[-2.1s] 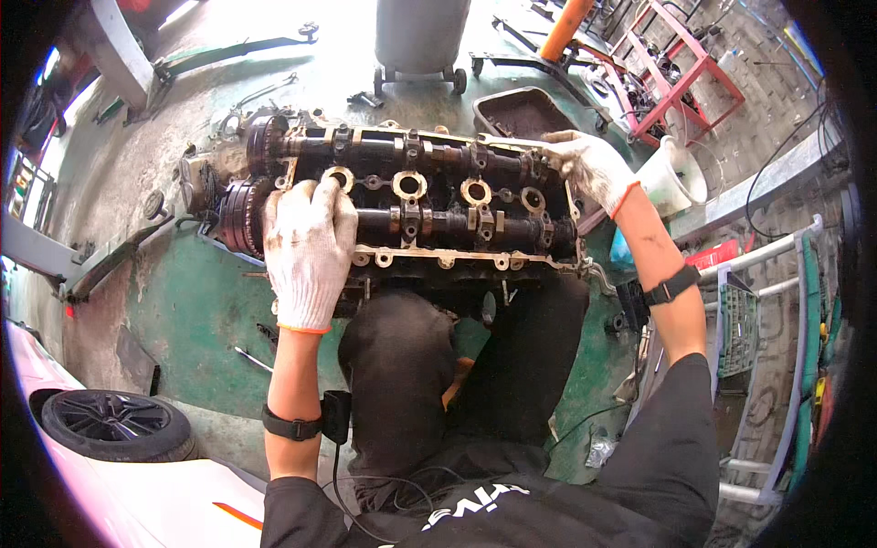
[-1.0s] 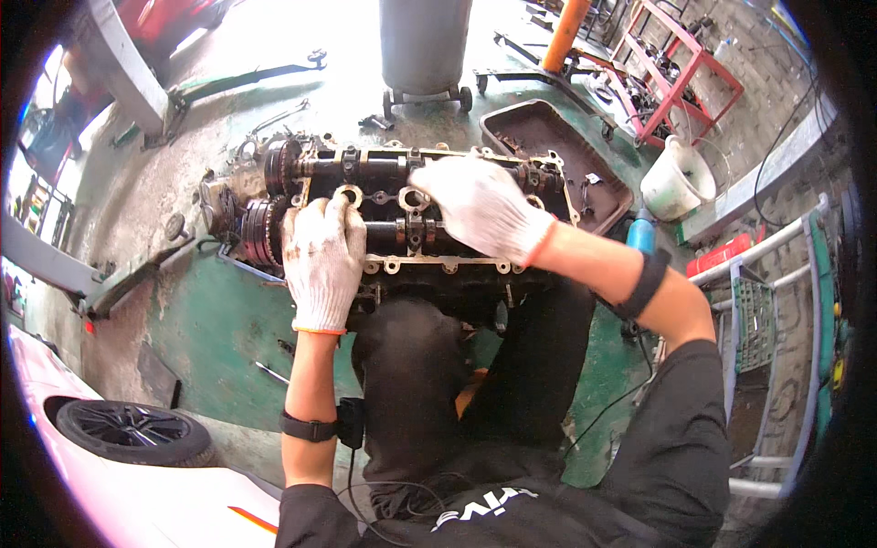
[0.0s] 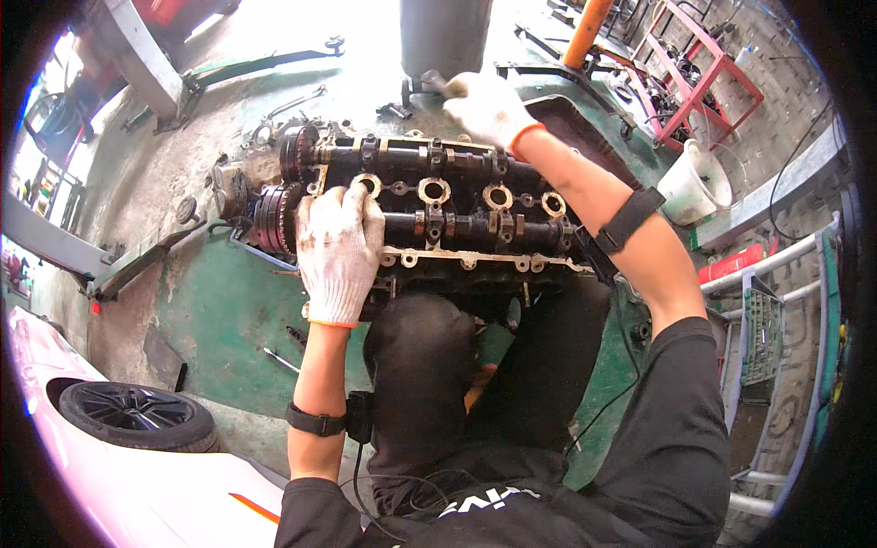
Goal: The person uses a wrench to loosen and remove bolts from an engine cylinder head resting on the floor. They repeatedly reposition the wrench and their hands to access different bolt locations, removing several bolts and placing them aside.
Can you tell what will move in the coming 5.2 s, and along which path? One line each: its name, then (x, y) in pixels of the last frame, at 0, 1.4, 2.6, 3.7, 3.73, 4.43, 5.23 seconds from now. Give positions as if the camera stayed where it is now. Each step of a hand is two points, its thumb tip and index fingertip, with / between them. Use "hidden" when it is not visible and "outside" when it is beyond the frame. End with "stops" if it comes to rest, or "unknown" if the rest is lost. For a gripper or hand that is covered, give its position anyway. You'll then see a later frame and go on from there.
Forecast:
metal socket wrench: (440, 86) (507, 132) (498, 125) (508, 127) (507, 128) (509, 123) (513, 116)
right hand: (456, 107)/(451, 101) (489, 139)/(517, 149) (491, 133)/(514, 137) (496, 141)/(518, 148) (496, 141)/(518, 148) (492, 134)/(516, 141) (490, 128)/(513, 136)

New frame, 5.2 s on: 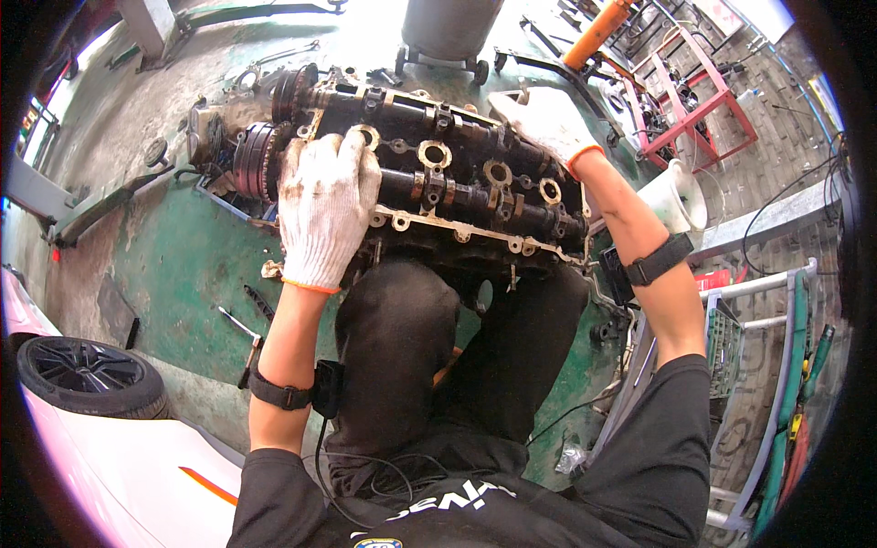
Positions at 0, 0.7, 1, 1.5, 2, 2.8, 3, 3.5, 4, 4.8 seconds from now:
metal socket wrench: (522, 97) (514, 102) (505, 101) (505, 105) (521, 106) (525, 107) (525, 109) (522, 114) stops
right hand: (497, 104)/(517, 118) (500, 113)/(519, 124) (498, 114)/(514, 120) (496, 117)/(516, 123) (498, 115)/(520, 127) (513, 114)/(528, 119) (507, 109)/(531, 125) (508, 113)/(525, 124) (503, 119)/(520, 125) (500, 121)/(518, 121)

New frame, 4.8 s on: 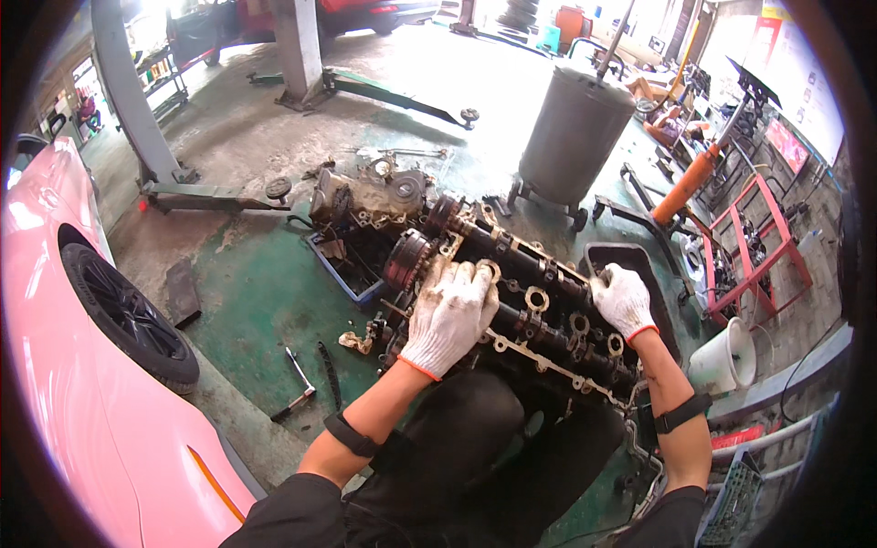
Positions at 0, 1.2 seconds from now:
metal socket wrench: (604, 277) (626, 312)
right hand: (590, 278)/(604, 279) (618, 310)/(615, 309)

